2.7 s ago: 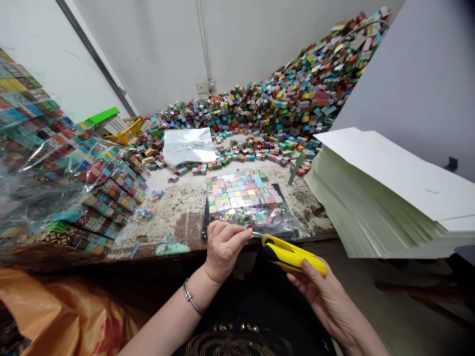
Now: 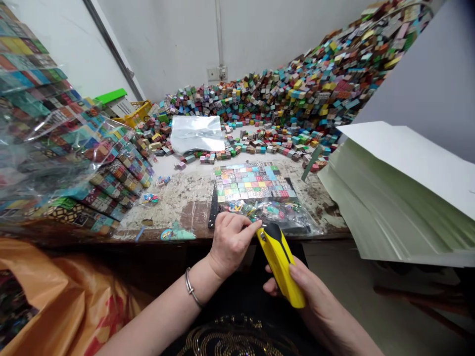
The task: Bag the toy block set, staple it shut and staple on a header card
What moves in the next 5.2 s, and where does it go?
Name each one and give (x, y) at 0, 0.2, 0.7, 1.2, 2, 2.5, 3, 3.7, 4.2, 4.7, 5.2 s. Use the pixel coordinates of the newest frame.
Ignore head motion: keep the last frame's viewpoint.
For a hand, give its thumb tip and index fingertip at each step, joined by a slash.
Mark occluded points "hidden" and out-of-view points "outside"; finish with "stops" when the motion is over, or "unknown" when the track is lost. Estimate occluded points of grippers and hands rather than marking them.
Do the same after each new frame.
clear plastic bag of colorful toy blocks: (259, 199) (257, 197) (255, 199) (252, 198) (244, 201) (245, 200) stops
left hand: (253, 227)/(263, 222) (253, 227)/(258, 227) (252, 231)/(259, 230) (253, 234)/(259, 231) (253, 232)/(255, 237) (254, 233)/(256, 236) (256, 233)/(259, 233) stops
right hand: (288, 260)/(269, 257) (287, 256)/(266, 258) (283, 256)/(264, 260) (288, 257)/(268, 261) (302, 256)/(282, 258) (300, 260)/(280, 259) (294, 261)/(279, 259) (286, 265)/(274, 261) (293, 259)/(273, 258) (299, 256)/(278, 249) (299, 257)/(276, 260)

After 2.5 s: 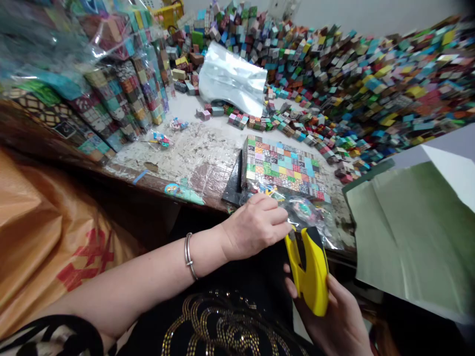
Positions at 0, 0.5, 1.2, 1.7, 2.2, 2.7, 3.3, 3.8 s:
yellow and black stapler: (309, 269) (310, 267) (312, 267) (315, 270) (314, 268) (315, 271) (319, 270) (312, 269)
clear plastic bag of colorful toy blocks: (286, 187) (288, 186) (292, 187) (292, 190) (290, 188) (288, 188) (293, 187) (297, 185)
left hand: (287, 227)/(282, 230) (289, 228)/(287, 228) (291, 229)/(284, 229) (293, 229)/(283, 230) (291, 228)/(284, 229) (291, 227)/(286, 228) (294, 228)/(286, 230) (290, 230)/(300, 227)
right hand: (324, 270)/(299, 260) (320, 270)/(294, 259) (310, 272)/(288, 258) (321, 268)/(292, 257) (327, 267)/(298, 249) (326, 268)/(296, 260) (324, 270)/(299, 249) (305, 282)/(298, 252)

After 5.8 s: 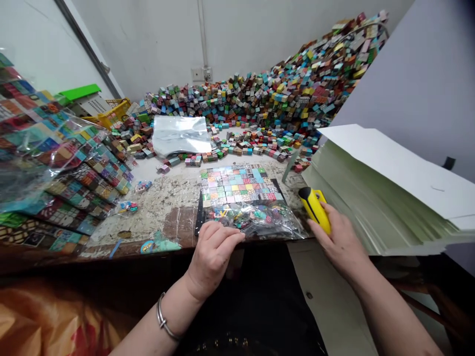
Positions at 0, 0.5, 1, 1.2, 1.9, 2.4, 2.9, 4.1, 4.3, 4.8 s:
yellow and black stapler: (315, 210) (300, 204) (304, 206) stops
left hand: (234, 239)/(246, 236) (229, 238)/(241, 235) (230, 239)/(243, 236) (231, 239)/(242, 237) (234, 273)/(232, 284) (244, 245)/(249, 238) (245, 244)/(256, 248) (248, 238)/(258, 236) (248, 238)/(258, 235) (246, 230)/(256, 233)
right hand: (310, 218)/(319, 202) (305, 216)/(307, 204) (267, 234)/(257, 235) (261, 231)/(253, 234) (259, 238)/(253, 248) (255, 241)/(252, 254) (260, 243)/(255, 227) (257, 236)/(252, 232) (257, 234)/(251, 226) (257, 236)/(253, 234)

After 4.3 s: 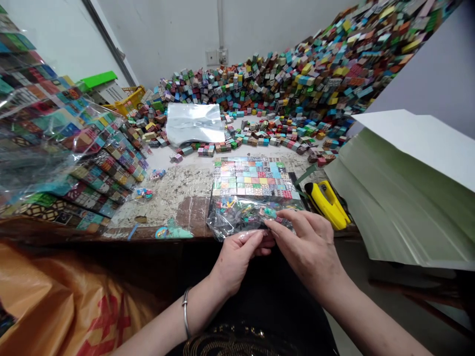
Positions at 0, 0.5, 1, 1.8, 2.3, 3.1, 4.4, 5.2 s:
right hand: (274, 230)/(268, 222) (274, 232)/(269, 229) (290, 246)/(284, 233) (287, 234)/(281, 230) (287, 258)/(276, 237) (297, 270)/(287, 240) (285, 255)/(274, 229) (282, 243)/(274, 225)

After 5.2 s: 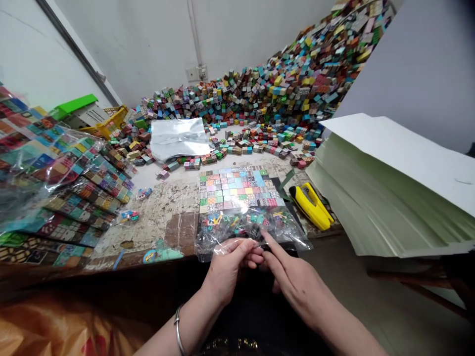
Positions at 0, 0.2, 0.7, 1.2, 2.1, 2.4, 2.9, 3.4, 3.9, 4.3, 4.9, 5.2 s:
yellow and black stapler: (312, 206) (312, 206) (307, 201) (323, 305) (272, 284) (269, 282) (265, 280) (265, 288) (262, 286) (262, 284) (259, 279) (256, 279)
clear plastic bag of colorful toy blocks: (244, 208) (244, 208) (243, 208) (242, 210) (239, 210) (238, 210) (239, 209) (237, 211) stops
left hand: (254, 240)/(258, 244) (254, 239)/(258, 244) (253, 239)/(258, 245) (253, 239)/(258, 244) (251, 239)/(254, 247) (251, 239)/(253, 247) (251, 239)/(250, 248) (250, 241)/(250, 249) (248, 241)/(246, 251) (246, 244)/(248, 252) stops
right hand: (270, 253)/(262, 234) (301, 247)/(291, 233) (298, 205)/(316, 190) (322, 294)/(301, 273) (266, 273)/(262, 255) (264, 270)/(259, 258) (259, 275)/(259, 248) (264, 277)/(259, 258) (271, 266)/(255, 271) (273, 265)/(254, 269) (260, 270)/(255, 258) (256, 270)/(253, 256)

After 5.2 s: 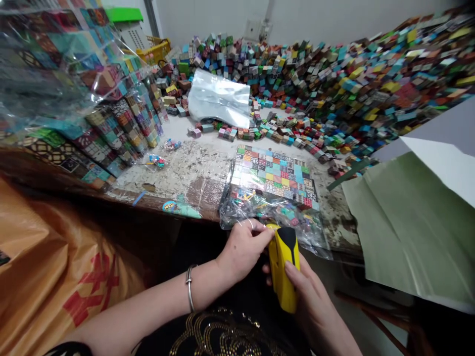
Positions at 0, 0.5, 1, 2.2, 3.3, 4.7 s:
yellow and black stapler: (284, 265) (291, 270) (287, 266) (289, 253) (291, 270) (290, 268)
clear plastic bag of colorful toy blocks: (272, 194) (276, 194) (276, 196) (284, 198) (279, 198) (280, 199)
left hand: (276, 231)/(273, 239) (277, 231)/(270, 237) (278, 231)/(271, 238) (276, 236)/(274, 237) (284, 238)/(279, 249) (280, 233)/(285, 242)
right hand: (286, 257)/(274, 242) (300, 260)/(275, 251) (291, 256)/(274, 240) (282, 261)/(285, 231) (291, 253)/(272, 252) (288, 254)/(274, 247)

